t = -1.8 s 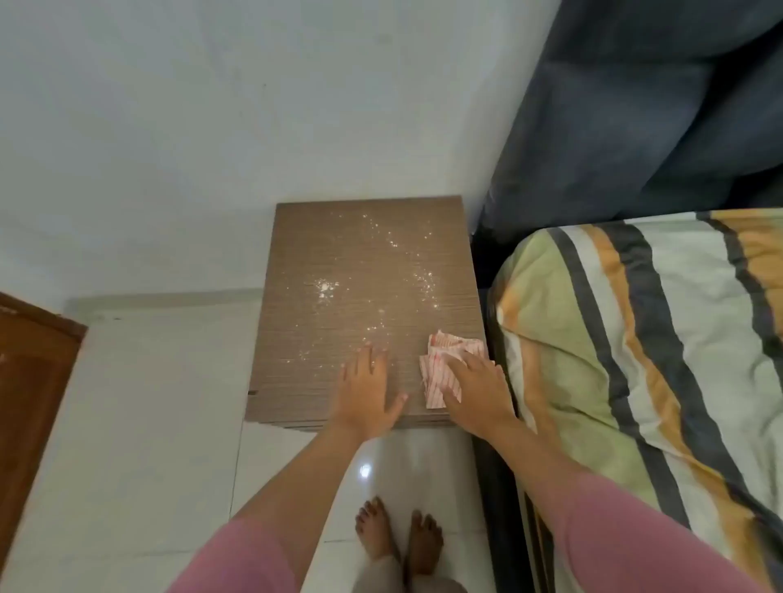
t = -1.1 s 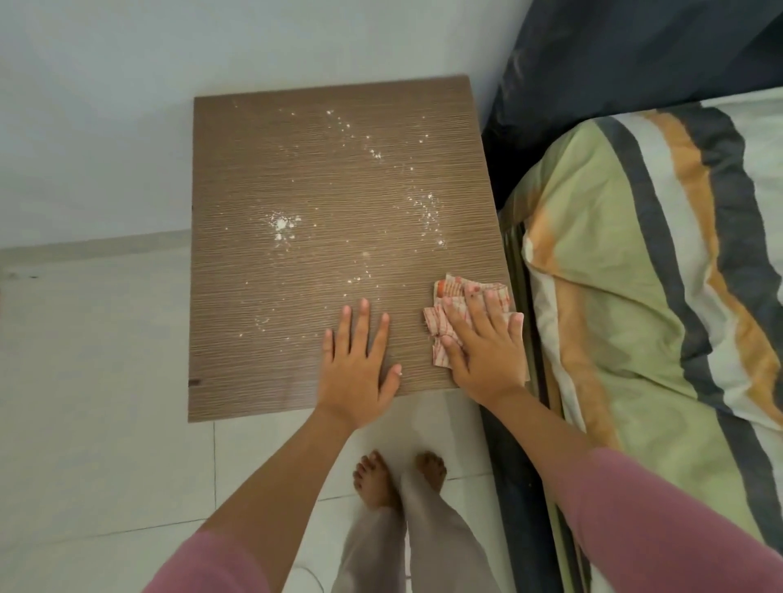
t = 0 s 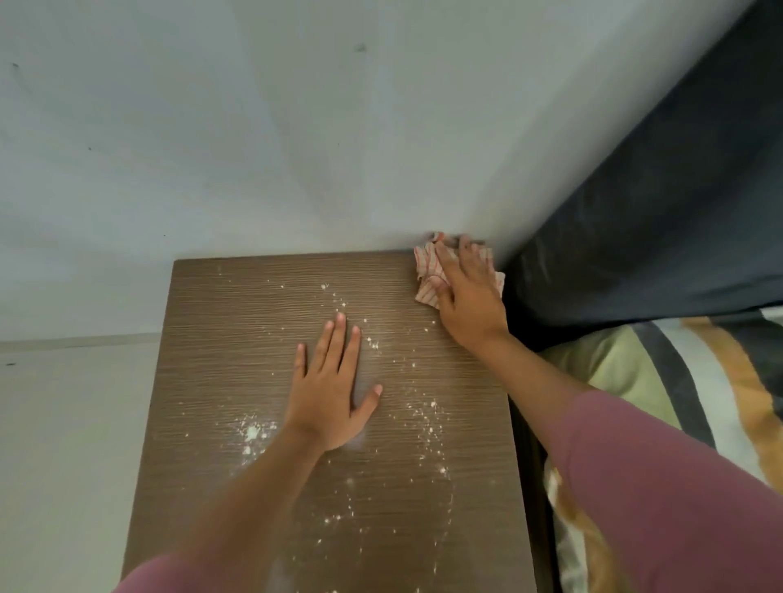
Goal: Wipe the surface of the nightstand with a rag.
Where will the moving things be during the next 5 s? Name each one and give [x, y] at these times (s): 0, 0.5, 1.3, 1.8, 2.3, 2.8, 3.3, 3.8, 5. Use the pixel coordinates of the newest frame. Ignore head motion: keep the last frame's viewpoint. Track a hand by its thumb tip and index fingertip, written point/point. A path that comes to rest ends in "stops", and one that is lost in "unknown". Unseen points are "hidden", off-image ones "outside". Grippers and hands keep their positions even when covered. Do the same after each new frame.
red-and-white checked rag: [453, 271] [448, 281] [451, 347] [462, 476] [474, 582] outside outside [424, 369] [415, 344]
left hand: [378, 381]/[351, 324] [376, 381]/[350, 327] [380, 379]/[352, 323] [375, 557]/[346, 482] outside/[323, 557] outside/[322, 560] outside/[326, 550] [354, 449]/[327, 377] [352, 388]/[327, 331]
right hand: [437, 277]/[441, 242] [436, 292]/[422, 256] [432, 367]/[418, 330] [439, 495]/[426, 450] outside/[438, 546] outside outside [432, 379]/[412, 348] [396, 366]/[383, 329]

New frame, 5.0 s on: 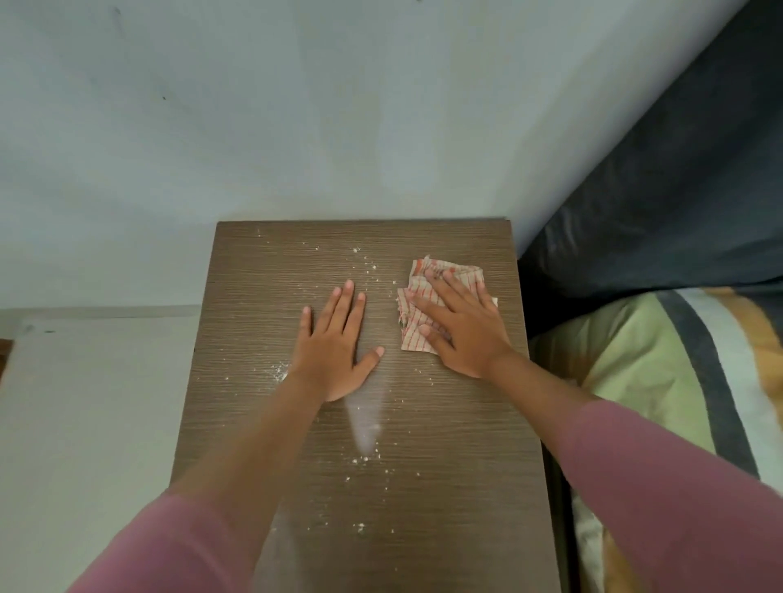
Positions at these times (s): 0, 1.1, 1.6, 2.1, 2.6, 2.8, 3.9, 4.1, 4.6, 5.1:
red-and-white checked rag: [442, 304] [452, 519] outside outside [422, 460] [416, 361] [386, 257] [391, 274] [399, 378] [395, 490]
left hand: [381, 343]/[358, 290] [344, 587]/[325, 509] [344, 591]/[324, 512] outside/[325, 511] [339, 529]/[322, 456] [335, 436]/[319, 376] [350, 327]/[335, 286] [349, 326]/[335, 284] [344, 453]/[332, 392] [308, 576]/[299, 508]
right hand: [423, 325]/[411, 291] [425, 540]/[416, 490] outside/[412, 574] outside [433, 470]/[410, 435] [426, 370]/[407, 340] [374, 272]/[358, 248] [378, 291]/[362, 264] [382, 398]/[368, 362] [373, 513]/[361, 467]

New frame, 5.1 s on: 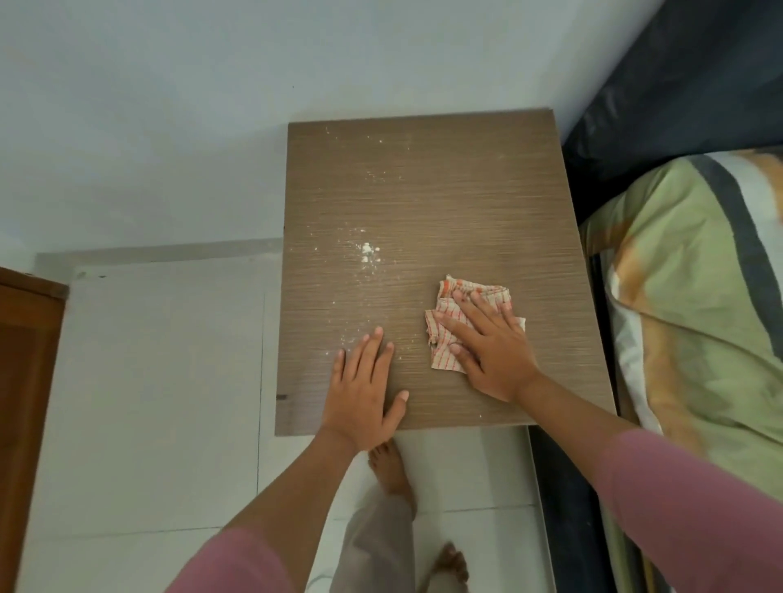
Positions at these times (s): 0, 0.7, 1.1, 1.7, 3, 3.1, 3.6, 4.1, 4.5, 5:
red-and-white checked rag: [471, 324] [475, 397] [479, 415] [453, 360] [402, 143] [402, 148] [414, 204] [420, 279] [429, 336] [431, 393]
left hand: [404, 392]/[388, 349] [405, 391]/[388, 346] [405, 391]/[388, 346] [414, 383]/[390, 339] [348, 226]/[330, 195] [348, 225]/[329, 195] [348, 220]/[329, 189] [344, 369]/[316, 327] stops
right hand: [454, 342]/[440, 311] [460, 417]/[445, 383] [472, 437]/[447, 409] [463, 355]/[441, 334] [395, 157]/[382, 130] [395, 163]/[383, 137] [401, 219]/[393, 189] [406, 297]/[403, 262] [414, 355]/[409, 320] [419, 413]/[409, 378]

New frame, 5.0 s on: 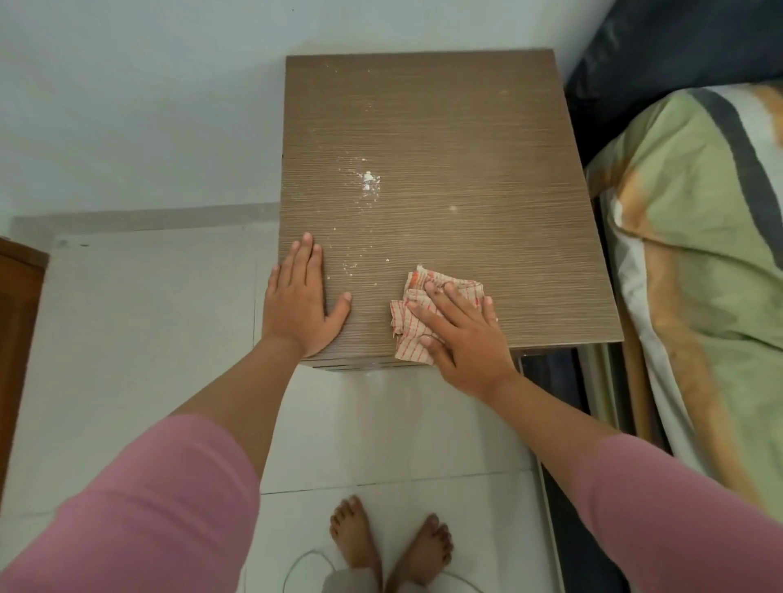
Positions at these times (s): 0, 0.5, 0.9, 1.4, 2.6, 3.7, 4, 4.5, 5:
red-and-white checked rag: [437, 315] [431, 361] [416, 230] [363, 57] [379, 138] [391, 278] [396, 317] [397, 350] [395, 247]
left hand: [347, 292]/[314, 247] [347, 292]/[314, 247] [349, 262]/[319, 228] [338, 186]/[313, 155] [339, 189]/[313, 152] [332, 311]/[311, 269] [330, 308]/[309, 266] [331, 309]/[308, 267] [329, 305]/[314, 277]
right hand: [424, 334]/[413, 302] [444, 365]/[417, 347] [428, 224]/[409, 206] [379, 62]/[361, 43] [370, 150]/[358, 130] [377, 296]/[371, 262] [381, 339]/[373, 301] [401, 368]/[375, 343] [411, 246]/[392, 223]

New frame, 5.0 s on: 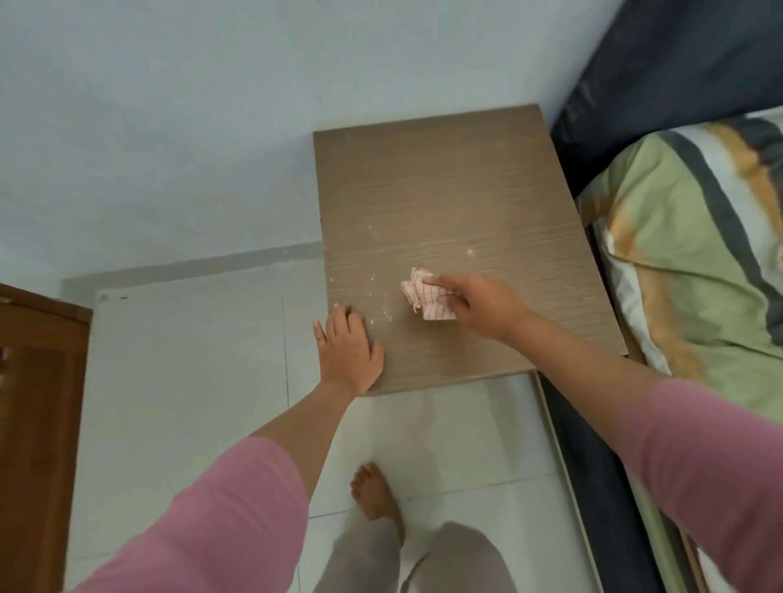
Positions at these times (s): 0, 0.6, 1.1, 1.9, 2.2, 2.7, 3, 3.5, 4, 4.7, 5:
red-and-white checked rag: [431, 296] [373, 131] [350, 145] [351, 216] [352, 257] [389, 324] [407, 360] [413, 351] [375, 207] [337, 147] [339, 150]
left hand: [374, 344]/[358, 321] [366, 244]/[344, 215] [366, 246]/[342, 219] [363, 340]/[341, 306] [359, 357]/[338, 324] [351, 358]/[334, 326] [352, 357]/[332, 325] [357, 356]/[333, 319] [354, 231]/[335, 205] stops
right hand: [444, 295]/[425, 275] [387, 142]/[369, 119] [348, 154]/[331, 140] [344, 229]/[330, 211] [343, 270]/[331, 251] [382, 339]/[368, 318] [403, 375]/[385, 356] [413, 341]/[398, 333] [378, 201]/[362, 188] [338, 157]/[321, 147] [336, 161]/[317, 146]

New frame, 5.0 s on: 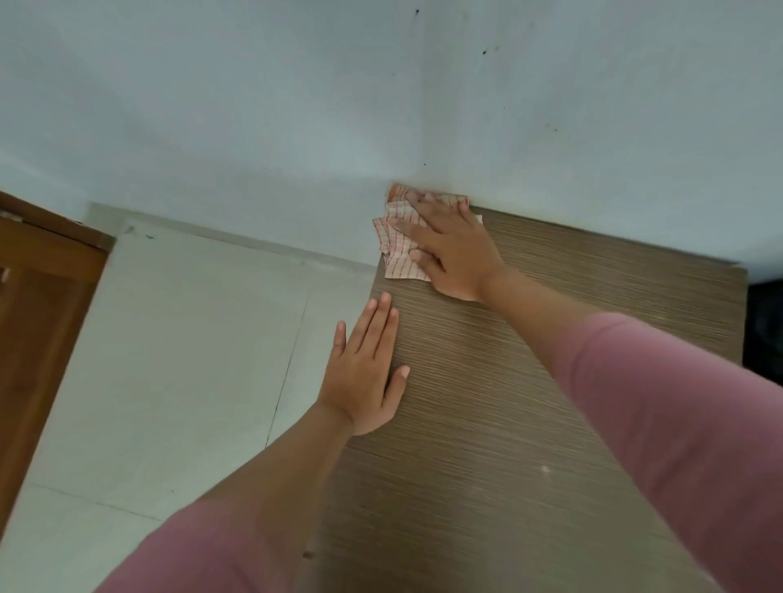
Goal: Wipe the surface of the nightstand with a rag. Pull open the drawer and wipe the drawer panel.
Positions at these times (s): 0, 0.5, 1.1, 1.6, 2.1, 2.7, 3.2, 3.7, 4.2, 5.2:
red-and-white checked rag: [423, 234] [469, 352] [474, 503] [435, 560] [430, 574] [415, 566] outside [381, 473] [343, 491] outside
left hand: [403, 363]/[392, 309] [384, 433]/[369, 377] [351, 538]/[349, 474] [344, 532]/[342, 473] [347, 525]/[343, 476] [319, 567]/[323, 550] [319, 591]/[340, 559] [311, 575]/[295, 532] [311, 581]/[297, 533] outside/[299, 592]
right hand: [414, 248]/[396, 216] [449, 373]/[444, 326] [439, 524]/[455, 463] [401, 582]/[411, 524] outside/[409, 525] [396, 579]/[401, 534] outside [362, 490]/[369, 443] [340, 508]/[328, 468] outside

